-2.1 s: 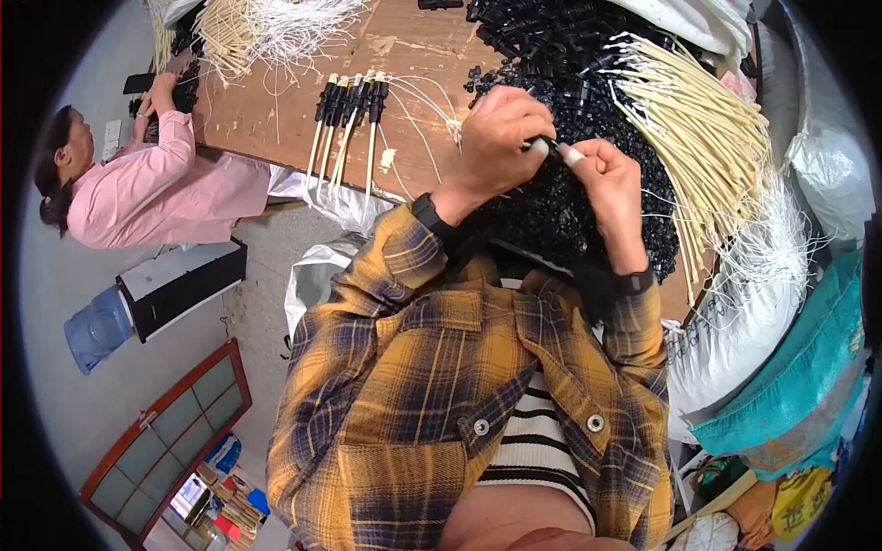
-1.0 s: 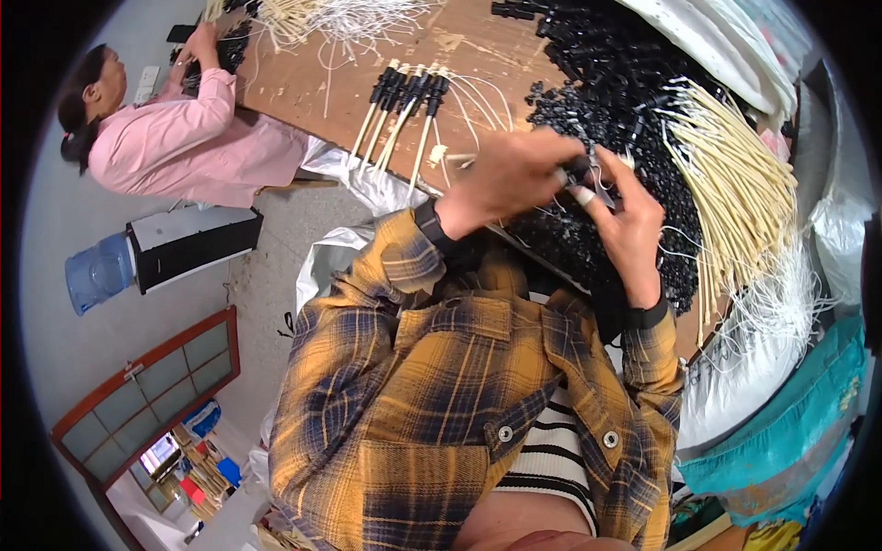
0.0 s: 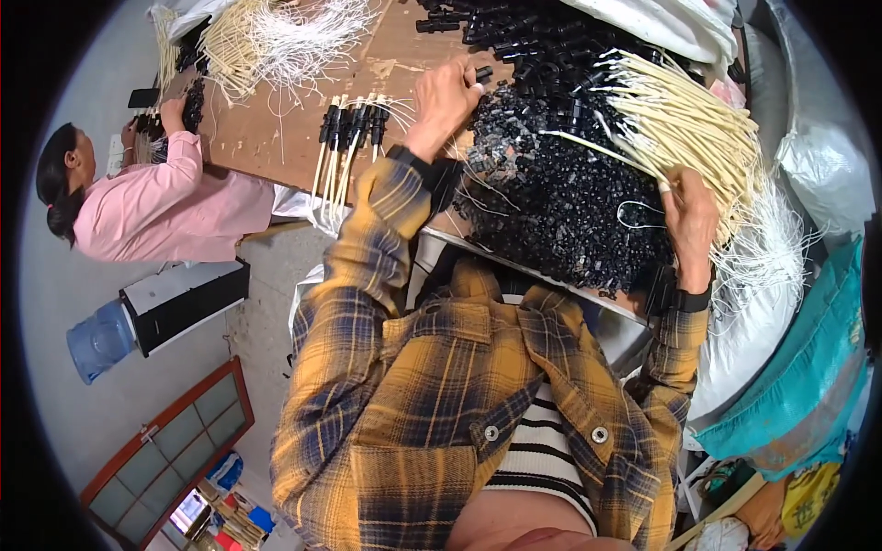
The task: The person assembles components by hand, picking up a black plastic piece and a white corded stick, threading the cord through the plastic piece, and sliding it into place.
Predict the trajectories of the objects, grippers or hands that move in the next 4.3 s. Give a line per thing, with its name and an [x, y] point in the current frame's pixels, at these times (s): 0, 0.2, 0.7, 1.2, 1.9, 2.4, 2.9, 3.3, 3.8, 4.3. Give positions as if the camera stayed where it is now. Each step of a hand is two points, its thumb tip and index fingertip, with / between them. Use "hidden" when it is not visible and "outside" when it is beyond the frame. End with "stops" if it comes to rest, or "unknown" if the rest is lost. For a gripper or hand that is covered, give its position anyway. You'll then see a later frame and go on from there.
cream stick with white cord: [617, 156] [595, 148] [541, 163] [519, 155] [525, 157] [503, 161] [498, 166] [504, 167] [511, 172] [512, 186]
black plastic tube fitting: [478, 74] [484, 109] [520, 153] [526, 156] [536, 153] [523, 160] [529, 164] [535, 167] [535, 172] [549, 187]
left hand: [471, 91]/[463, 85] [485, 121]/[496, 98] [511, 150]/[532, 152] [538, 164]/[538, 153] [548, 174]/[556, 166] [507, 167]/[528, 150] [516, 176]/[539, 154] [522, 181]/[546, 159] [533, 173]/[540, 166] [457, 109]/[463, 95]
right hand: [665, 185]/[672, 178] [618, 177]/[616, 159] [583, 188]/[571, 168] [609, 186]/[619, 196] [558, 182]/[554, 164] [563, 179]/[562, 169] [566, 176]/[564, 169] [561, 181]/[559, 172] [551, 184]/[551, 171] [569, 183]/[565, 181]

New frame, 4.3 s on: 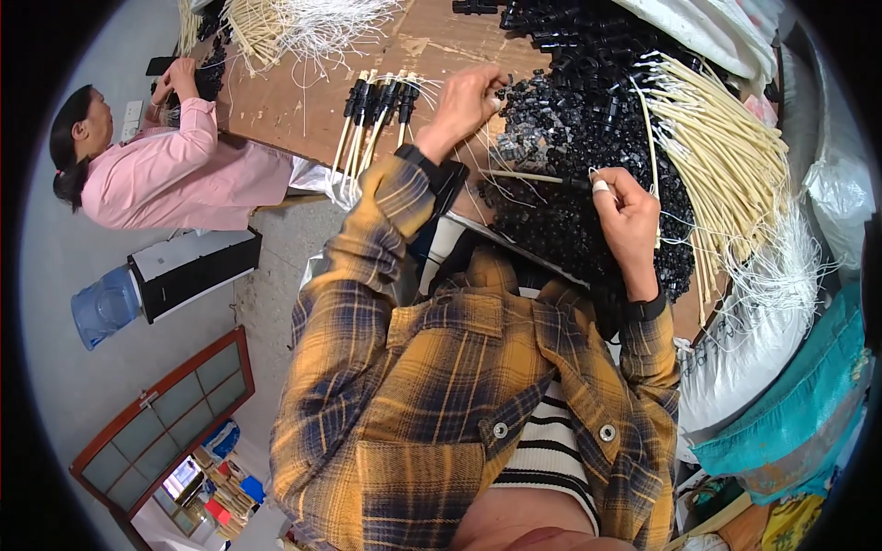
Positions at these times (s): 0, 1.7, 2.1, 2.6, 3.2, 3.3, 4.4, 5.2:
cream stick with white cord: [544, 179] [557, 161] [537, 175] [347, 123] stops
black plastic tube fitting: [579, 183] [570, 164] [568, 184] [465, 134] [355, 98] stops
cream stick with white cord: [652, 154] [652, 154] [652, 154] [652, 154] [645, 131] [622, 130] [564, 143] [536, 157]
black plastic tube fitting: hidden hidden hidden hidden [545, 71] [533, 84] [564, 138] [563, 160]
left hand: [490, 93]/[497, 80] [552, 169]/[575, 152] [549, 182]/[570, 169] [400, 93]/[387, 75] [534, 75]/[542, 55] [526, 98]/[544, 74] [571, 153]/[577, 152] [549, 167]/[578, 148]
right hand: [599, 182]/[595, 179] [597, 184]/[590, 164] [569, 189]/[576, 186] [589, 172]/[602, 152] [660, 181]/[661, 174] [643, 181]/[642, 168] [581, 186]/[588, 176] [586, 177]/[585, 166]

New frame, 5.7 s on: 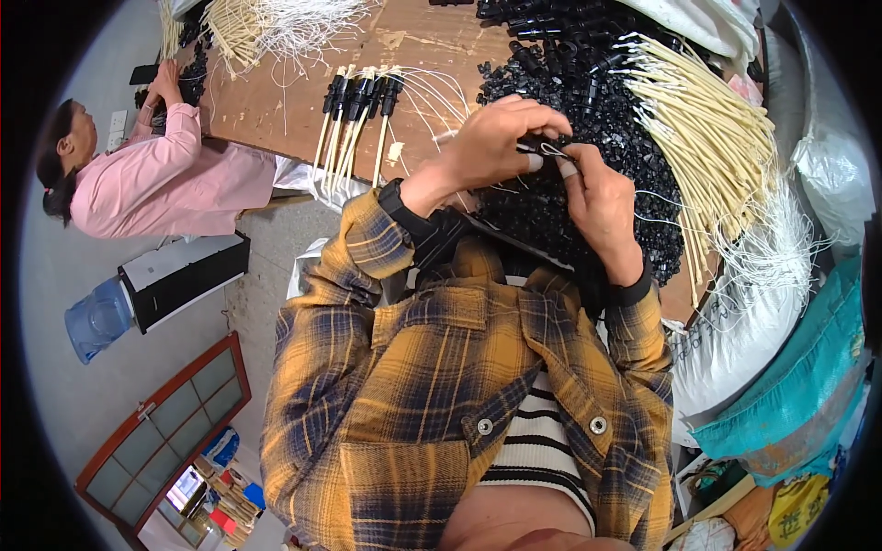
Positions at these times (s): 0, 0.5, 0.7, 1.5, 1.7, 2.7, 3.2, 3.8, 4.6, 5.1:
cream stick with white cord: [524, 146] [527, 166] [529, 166] [554, 154] [551, 154] [523, 149] [417, 120] [313, 118] stops
black plastic tube fitting: [535, 145] [554, 168] [555, 168] [570, 157] [566, 158] [555, 162] [426, 117] [320, 96] stops
black plastic tube fitting: hidden hidden hidden hidden hidden hidden hidden hidden [495, 83] [505, 101]
left hand: [542, 159]/[572, 131] [481, 91]/[495, 75] [478, 73]/[490, 56] [557, 148]/[569, 135] [556, 142]/[564, 134] [544, 158]/[560, 150] [434, 113]/[439, 97] [422, 69]/[435, 45] [498, 93]/[505, 67] [513, 117]/[508, 98]
right hand: [563, 161]/[566, 151] [575, 162]/[572, 159] [578, 164]/[576, 162] [576, 150]/[577, 144] [569, 153]/[571, 143] [562, 167]/[572, 168] [533, 130]/[538, 117] [673, 161]/[677, 154] [698, 172]/[704, 161] [605, 163]/[600, 144]

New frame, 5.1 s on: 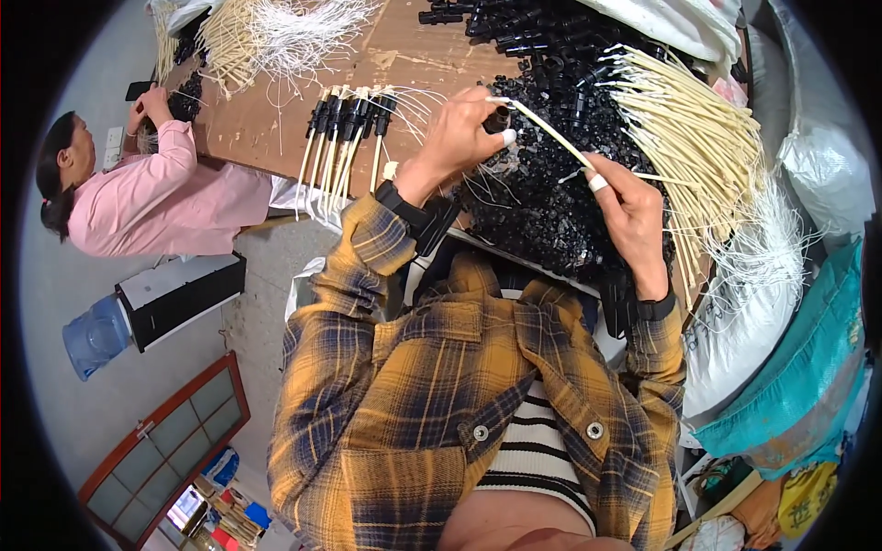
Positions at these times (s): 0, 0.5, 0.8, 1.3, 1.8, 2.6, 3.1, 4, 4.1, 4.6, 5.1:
cream stick with white cord: [562, 141] [562, 158] [499, 142] [506, 149] [508, 158] [518, 183] [530, 161] [539, 154] [546, 150] [500, 164] [313, 136]
black plastic tube fitting: [496, 118] [520, 143] [519, 135] [525, 146] [534, 160] [549, 185] [561, 165] [555, 156] [547, 150] [517, 164] [316, 109]
left hand: [504, 134]/[499, 115] [527, 139]/[543, 145] [520, 144]/[513, 136] [521, 157]/[538, 139] [518, 164]/[545, 152] [471, 79]/[485, 67] [552, 151]/[572, 129] [531, 153]/[562, 130] [525, 160]/[555, 138] [506, 157]/[525, 140] [326, 112]/[317, 98]
right hand: [595, 176]/[590, 157] [627, 189]/[633, 153] [669, 188]/[668, 201] [567, 178]/[566, 169] [558, 174]/[558, 161] [568, 181]/[565, 180] [562, 159]/[557, 161] [573, 171]/[567, 162] [582, 176]/[577, 148] [536, 177]/[542, 140] [521, 176]/[518, 157]

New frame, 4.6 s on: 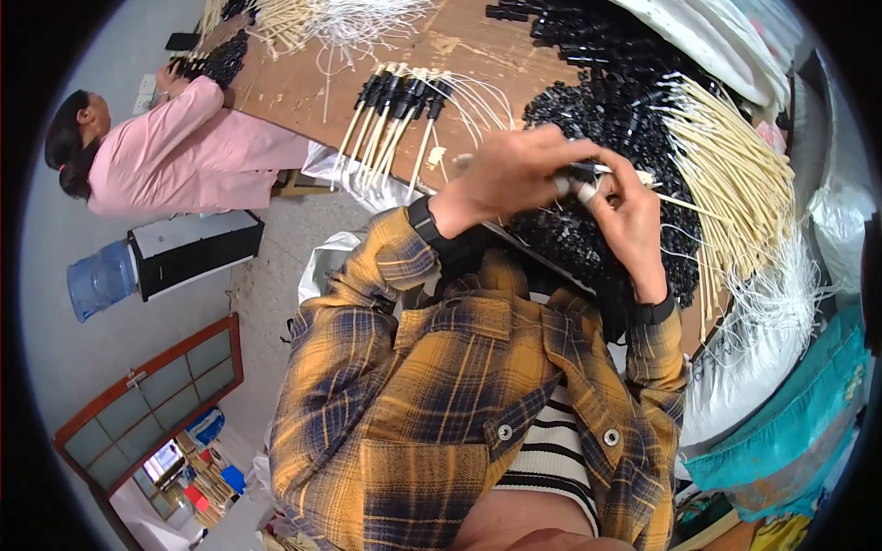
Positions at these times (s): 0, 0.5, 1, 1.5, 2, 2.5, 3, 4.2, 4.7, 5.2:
cream stick with white cord: [558, 169] [359, 111] stops
black plastic tube fitting: [576, 172] [369, 84] stops
cream stick with white cord: [675, 201] [675, 201] [673, 203] [662, 156] [591, 170] [569, 153] [555, 155] [557, 159] [558, 169] [551, 180]
black plastic tube fitting: hidden hidden [593, 90] [574, 89] [613, 187] [585, 149] [587, 164] [589, 175] [586, 176] [578, 188]
left hand: [557, 163]/[578, 150] [376, 89]/[367, 74] [577, 89]/[606, 88] [563, 88]/[584, 77] [614, 191]/[630, 196] [583, 168]/[589, 152] [572, 166]/[600, 155] [570, 181]/[600, 169] [596, 186]/[600, 171] [585, 188]/[593, 187]
right hand: [582, 187]/[593, 152] [568, 184]/[568, 165] [710, 225]/[712, 216] [682, 209]/[681, 200] [630, 200]/[637, 188] [599, 195]/[607, 181] [613, 184]/[614, 175] [609, 188]/[610, 177] [611, 189]/[610, 175] [597, 194]/[596, 183]

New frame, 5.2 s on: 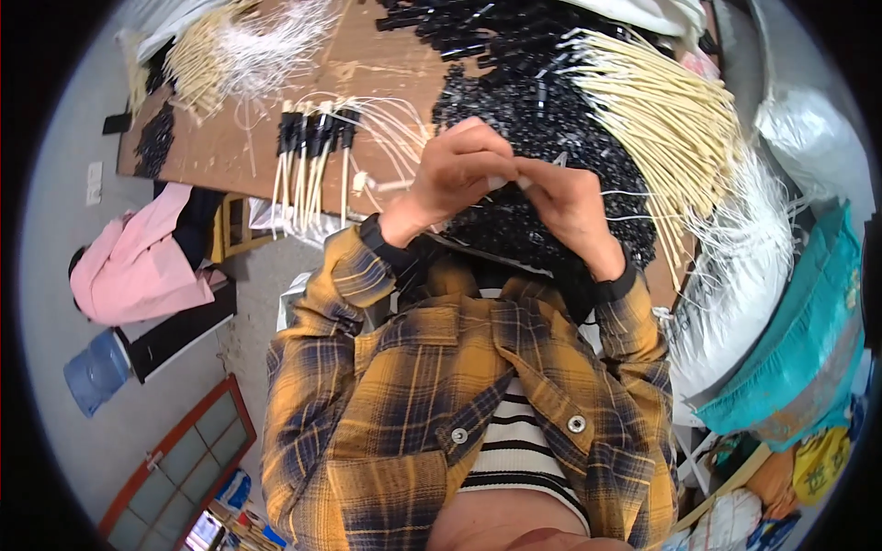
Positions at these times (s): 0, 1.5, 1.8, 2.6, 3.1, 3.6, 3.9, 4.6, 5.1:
cream stick with white cord: [466, 176] [490, 177] [476, 169] [490, 177] [492, 174] [478, 150] [491, 159] [499, 150] [486, 161]
black plastic tube fitting: [499, 176] [521, 175] [522, 171] [521, 177] [522, 170] [531, 159] [531, 165] stops
left hand: [506, 174]/[511, 171] [460, 142]/[463, 138] [518, 155]/[520, 144] [515, 156]/[523, 136] [427, 87]/[432, 73] [530, 149]/[546, 121] [525, 156]/[533, 130] [520, 161]/[548, 134] [520, 176]/[534, 157]
right hand: [521, 177]/[517, 166] [536, 164]/[534, 166] [526, 162]/[522, 163] [528, 163]/[529, 156] [538, 161]/[537, 161] [540, 153]/[530, 148] [535, 156]/[530, 151] [552, 159]/[543, 157] [546, 174]/[544, 162]

